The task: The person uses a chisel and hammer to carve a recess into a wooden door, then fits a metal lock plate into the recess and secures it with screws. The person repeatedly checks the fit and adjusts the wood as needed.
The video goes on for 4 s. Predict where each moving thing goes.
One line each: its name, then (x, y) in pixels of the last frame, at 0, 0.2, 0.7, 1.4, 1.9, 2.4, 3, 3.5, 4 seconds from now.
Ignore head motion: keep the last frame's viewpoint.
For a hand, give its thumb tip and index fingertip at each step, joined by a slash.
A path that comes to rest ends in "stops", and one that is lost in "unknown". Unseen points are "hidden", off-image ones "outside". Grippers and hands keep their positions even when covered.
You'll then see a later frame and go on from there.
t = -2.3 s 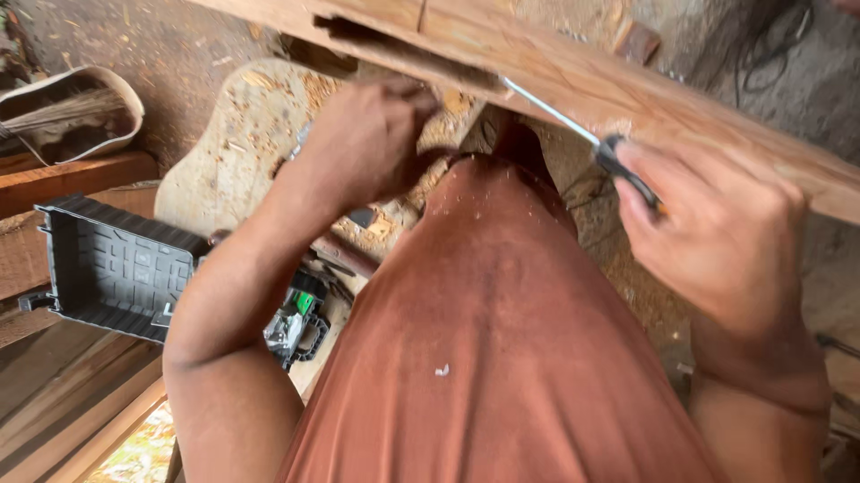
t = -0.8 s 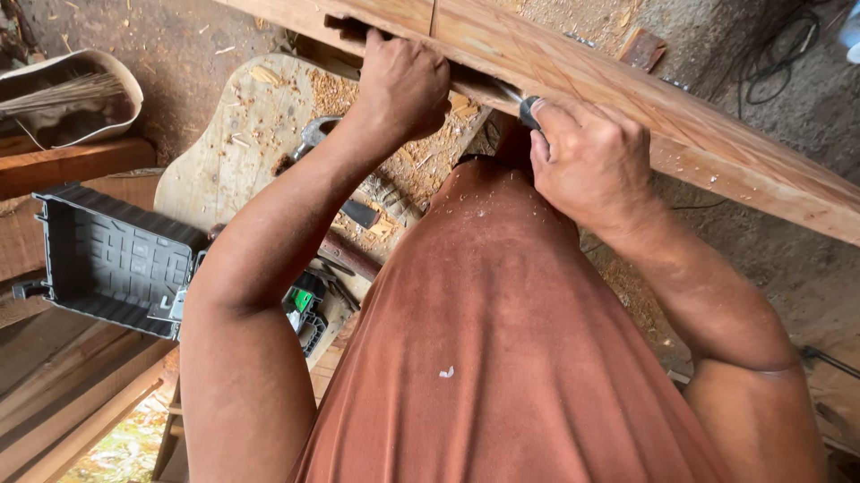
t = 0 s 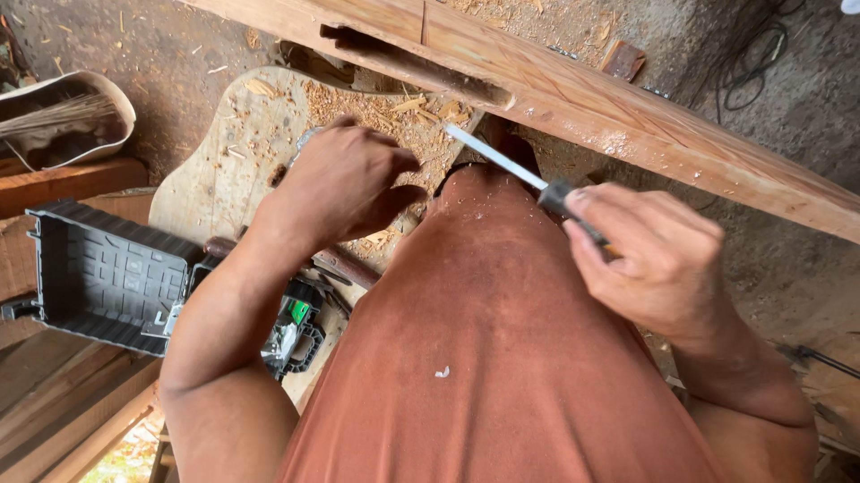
flathead screwdriver with black and orange handle: (535, 184) (550, 146) (501, 105) (417, 141) (384, 148) (368, 132) stops
metal mortise lock with long faceplate: (168, 322) (168, 322) (168, 322) (168, 322) (230, 364) (172, 393) (330, 230) (417, 118) (405, 26)
left hand: (419, 186)/(409, 153) (424, 134)/(414, 88) (428, 81)/(416, 85) (339, 262)/(322, 244) (271, 309)/(255, 331) (275, 335)/(215, 362) (305, 242)/(230, 203) (328, 23)/(350, 30) outside
right hand: (578, 215)/(579, 194) (585, 177)/(580, 159) (522, 131)/(520, 111) (446, 173)/(434, 146) (405, 202)/(385, 169) (390, 212)/(374, 180) (457, 167)/(448, 149) (531, 108)/(546, 62) (510, 42)/outside

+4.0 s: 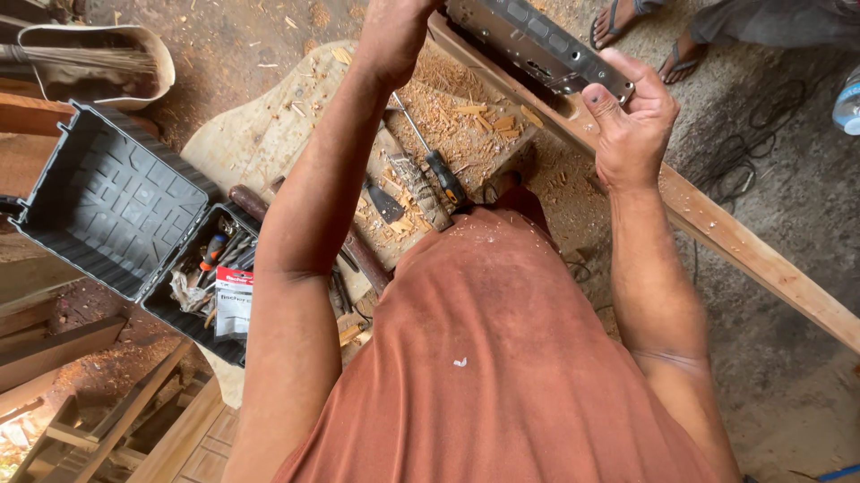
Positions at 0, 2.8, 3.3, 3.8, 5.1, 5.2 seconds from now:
metal mortise lock with long faceplate: (531, 43) (521, 80) (531, 86) (541, 93) (599, 58) (605, 58)
right hand: (584, 87)/(604, 53) (564, 125)/(591, 105) (583, 350)/(584, 364) (574, 131)/(611, 93) (612, 156)/(650, 117) (618, 146)/(655, 108)

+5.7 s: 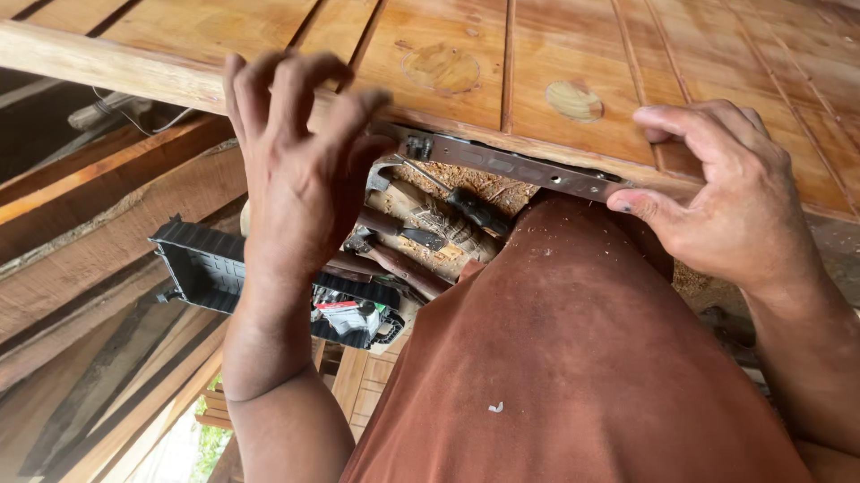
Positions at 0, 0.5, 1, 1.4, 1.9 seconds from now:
metal mortise lock with long faceplate: (481, 158) (488, 161) (506, 132) (493, 149) (477, 137)
left hand: (394, 139)/(379, 102) (411, 120)/(403, 79) (433, 132)/(452, 82) (438, 148)/(434, 129) (437, 149)/(437, 109)
right hand: (605, 211)/(644, 125) (601, 206)/(645, 130) (620, 168)/(626, 132) (608, 191)/(620, 171) (585, 178)/(637, 128)

